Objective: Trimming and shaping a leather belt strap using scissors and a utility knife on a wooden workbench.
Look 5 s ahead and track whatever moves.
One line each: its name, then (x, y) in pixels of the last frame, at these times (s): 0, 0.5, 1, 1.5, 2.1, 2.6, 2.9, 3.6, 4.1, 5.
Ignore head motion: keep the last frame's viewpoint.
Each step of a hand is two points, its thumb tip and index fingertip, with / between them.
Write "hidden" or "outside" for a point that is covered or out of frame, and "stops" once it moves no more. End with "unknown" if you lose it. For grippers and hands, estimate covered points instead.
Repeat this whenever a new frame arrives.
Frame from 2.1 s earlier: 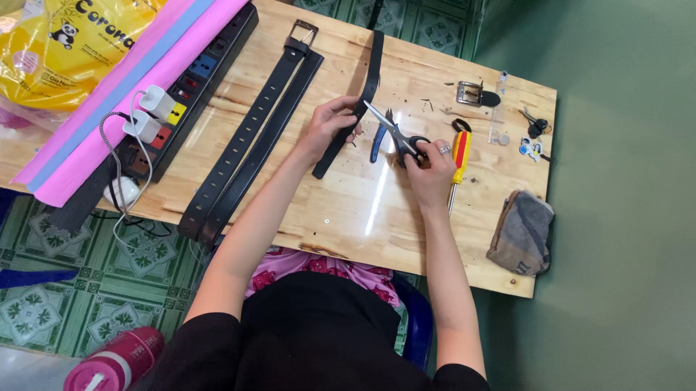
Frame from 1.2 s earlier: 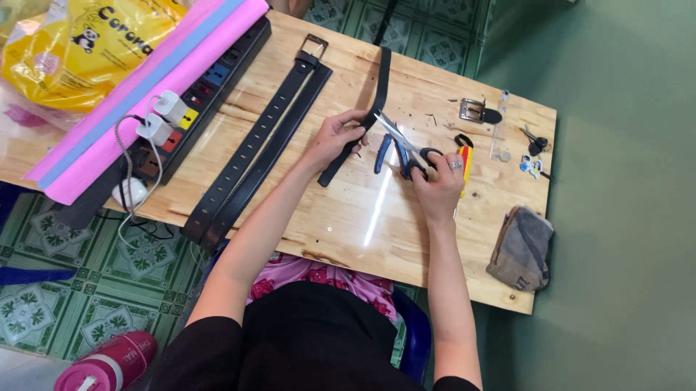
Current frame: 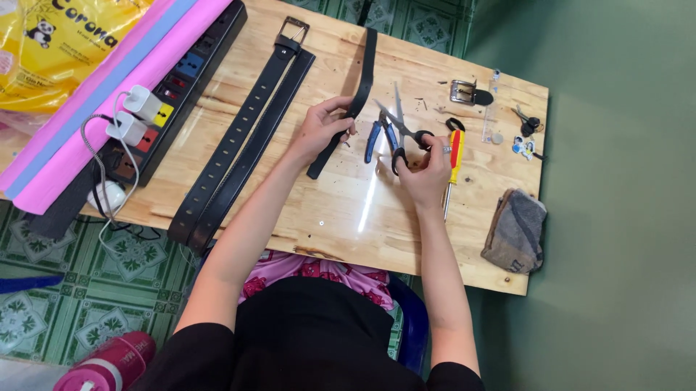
narrow black leather strap: (361, 96) (362, 97) (365, 99) (363, 99) (358, 94) (319, 85) (352, 95) (372, 106) (368, 109) (347, 103)
black-handled scissors: (401, 130) (394, 132) (390, 134) (396, 134) (408, 130) (426, 127) (426, 130) stops
left hand: (352, 122)/(357, 102) (355, 128)/(361, 102) (357, 133)/(364, 106) (355, 131)/(361, 104) (352, 120)/(356, 95) (320, 92)/(324, 85) (344, 106)/(356, 104) (354, 128)/(362, 130) (354, 126)/(361, 112) (344, 106)/(353, 97)
right hand: (399, 154)/(418, 141) (393, 159)/(412, 145) (392, 161)/(405, 156) (391, 159)/(415, 140) (403, 156)/(415, 156) (416, 151)/(434, 152) (417, 152)/(430, 155) (393, 150)/(397, 155) (412, 142)/(414, 149) (413, 151)/(415, 145)

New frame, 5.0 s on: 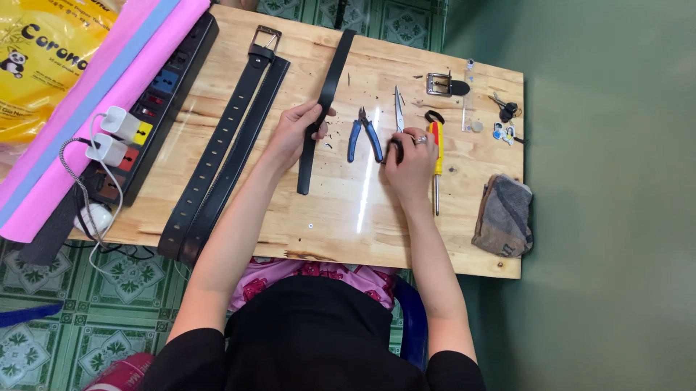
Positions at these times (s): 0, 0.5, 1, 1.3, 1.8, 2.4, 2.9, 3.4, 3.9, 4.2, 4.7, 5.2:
narrow black leather strap: (324, 104) (316, 105) (315, 104) (316, 105) (318, 105) (312, 104) (305, 101) (307, 100) (310, 101) (314, 102) stops
black-handled scissors: (399, 125) (400, 126) (405, 128) (417, 122) (425, 121) (418, 127) (395, 147) (390, 146) (424, 128) (377, 141) (369, 148) (366, 148)
left hand: (321, 108)/(329, 98) (310, 101)/(320, 96) (310, 99)/(320, 95) (311, 98)/(321, 94) (313, 100)/(321, 95) (313, 100)/(318, 92) (304, 96)/(311, 90) (307, 97)/(312, 90) (310, 99)/(315, 91) (315, 101)/(319, 94) stops
right hand: (394, 146)/(394, 140) (401, 147)/(399, 136) (404, 151)/(408, 129) (405, 152)/(418, 123) (409, 159)/(428, 119) (393, 142)/(418, 122) (387, 152)/(400, 142) (385, 148)/(395, 140) (420, 138)/(428, 126) (378, 152)/(382, 142) (369, 155)/(370, 146) (365, 157)/(367, 147)

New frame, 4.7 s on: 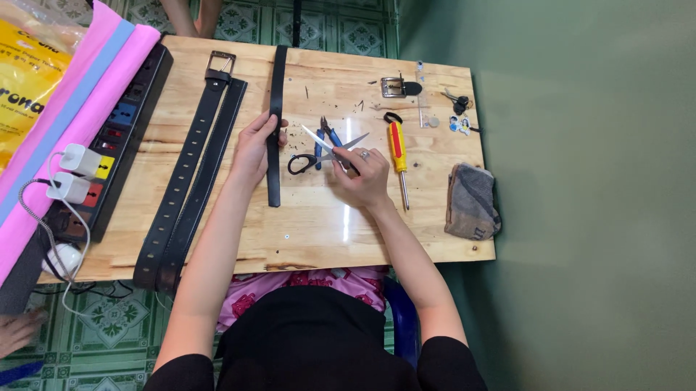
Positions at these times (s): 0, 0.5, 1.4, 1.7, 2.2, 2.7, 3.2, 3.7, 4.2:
black-handled scissors: (332, 153) (330, 154) (317, 166) (319, 166) (323, 163) (325, 160) (327, 161) stops
left hand: (275, 116)/(279, 108) (278, 117)/(281, 110) (273, 120)/(275, 109) (272, 119)/(274, 110) (273, 120)/(276, 111) (281, 125)/(285, 120) (287, 132)/(287, 122) (273, 124)/(280, 123) (282, 129)/(287, 130)
right hand: (333, 161)/(333, 152) (330, 163)/(330, 153) (323, 173)/(323, 164) (324, 172)/(323, 163) (326, 171)/(325, 160) (327, 167)/(328, 157) (326, 166)/(327, 156) (325, 167)/(326, 157) (333, 163)/(331, 152)

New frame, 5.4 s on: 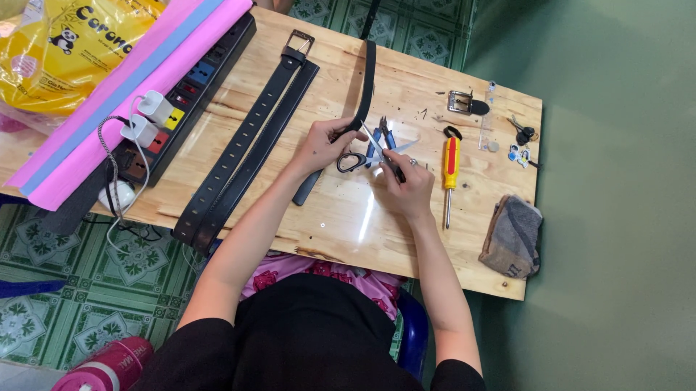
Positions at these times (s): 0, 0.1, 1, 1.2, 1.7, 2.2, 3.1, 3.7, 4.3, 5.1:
narrow black leather strap: (359, 117) (359, 117) (347, 117) (351, 117) (350, 116) (351, 117) (361, 122) (370, 125) stops
black-handled scissors: (381, 156) (381, 156) (434, 139) (422, 140) (411, 141) stops
clear plastic ruler: (486, 116) (486, 116) (486, 116) (486, 116) (486, 116) (484, 115) (391, 111) stops
left hand: (356, 133)/(365, 117) (356, 133)/(364, 115) (342, 126)/(358, 103) (345, 127)/(360, 103) (345, 130)/(359, 105) (346, 133)/(357, 105) (358, 142)/(368, 121) (366, 152)/(378, 128) (365, 162)/(378, 133) (364, 166)/(379, 128)
right hand: (381, 163)/(384, 152) (381, 164)/(383, 153) (434, 148)/(436, 141) (421, 151)/(423, 144) (454, 145)/(452, 142) (481, 136)/(492, 126) (379, 143)/(380, 132) (380, 141)/(382, 130) (382, 142)/(382, 131) (379, 142)/(381, 135)

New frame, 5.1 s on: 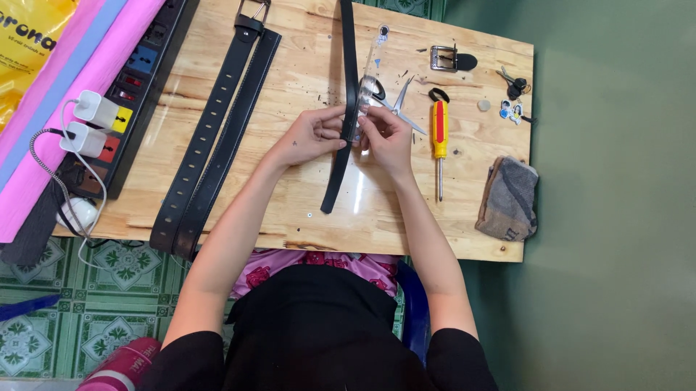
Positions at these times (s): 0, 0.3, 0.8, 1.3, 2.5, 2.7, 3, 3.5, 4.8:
clear plastic ruler: (370, 85) (369, 86) (366, 87) (367, 86) (367, 88) (366, 88) (367, 88) (366, 87) (379, 71)
right hand: (360, 117)/(361, 110) (360, 119)/(361, 112) (357, 122)/(360, 113) (357, 123)/(360, 117) (356, 123)/(359, 116) (357, 122)/(361, 117) (358, 123)/(361, 116) (355, 124)/(359, 117) (363, 117)/(372, 95)

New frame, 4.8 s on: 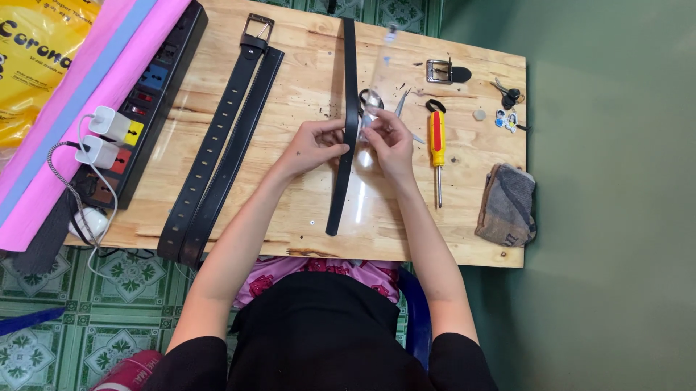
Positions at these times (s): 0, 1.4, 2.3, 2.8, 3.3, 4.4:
narrow black leather strap: (351, 117) (356, 118) (357, 118) (355, 117) (352, 118) (337, 118)
black-handled scissors: (396, 119) (396, 119) (396, 119) (396, 119) (396, 119) (408, 108)
clear plastic ruler: (377, 85) (376, 81) (375, 85) (376, 86) (375, 86) (354, 76)
left hand: (348, 148)/(354, 121) (358, 140)/(357, 114) (363, 141)/(362, 110) (359, 137)/(358, 111) (357, 134)/(356, 113) (345, 125)/(343, 104)
right hand: (363, 128)/(371, 107) (365, 127)/(368, 112) (363, 131)/(368, 117) (361, 132)/(365, 118) (360, 131)/(363, 119) (408, 125)/(415, 108)

